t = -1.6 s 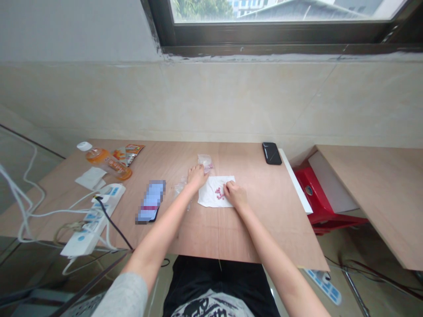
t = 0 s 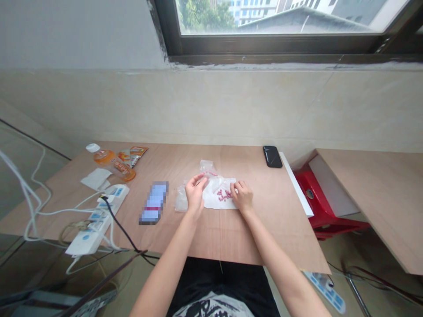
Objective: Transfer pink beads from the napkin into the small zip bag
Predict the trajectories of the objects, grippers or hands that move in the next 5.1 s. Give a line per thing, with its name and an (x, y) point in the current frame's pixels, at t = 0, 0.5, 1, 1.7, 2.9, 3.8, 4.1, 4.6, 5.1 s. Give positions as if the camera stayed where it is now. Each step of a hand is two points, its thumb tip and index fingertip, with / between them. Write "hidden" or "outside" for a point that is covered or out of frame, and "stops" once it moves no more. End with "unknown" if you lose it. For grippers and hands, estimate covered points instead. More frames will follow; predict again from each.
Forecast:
small clear zip bag: (213, 182) (212, 195) (216, 199) (218, 203) (219, 213) (219, 215) (218, 216) (216, 218) (214, 216)
left hand: (206, 178)/(204, 175) (205, 193)/(200, 193) (209, 201)/(208, 197) (213, 204)/(215, 201) (216, 212)/(217, 217) (211, 207)/(211, 202) (210, 207)/(210, 202) (211, 208)/(210, 204) (207, 206)/(206, 202)
right hand: (232, 184)/(233, 190) (222, 200)/(220, 203) (222, 201)/(221, 205) (223, 204)/(224, 213) (222, 217)/(231, 228) (228, 207)/(223, 203) (226, 207)/(222, 206) (222, 208)/(218, 211) unknown

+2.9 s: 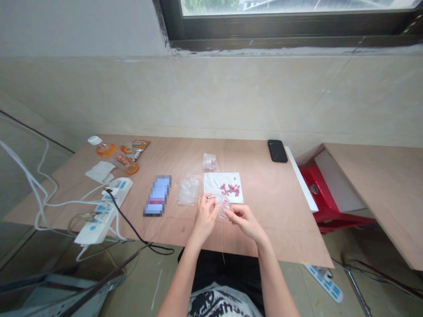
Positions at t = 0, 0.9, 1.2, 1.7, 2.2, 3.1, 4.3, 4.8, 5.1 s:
small clear zip bag: (223, 207) (222, 208) (222, 210) (220, 211) (217, 210) (189, 189) stops
left hand: (220, 206)/(221, 211) (215, 201)/(214, 196) (214, 201)/(214, 195) (215, 202)/(213, 197) (211, 200)/(210, 195) (182, 197)/(175, 194) (186, 199)/(181, 195) stops
right hand: (226, 211)/(235, 222) (232, 201)/(227, 196) (229, 201)/(225, 200) (226, 201)/(221, 205) unknown

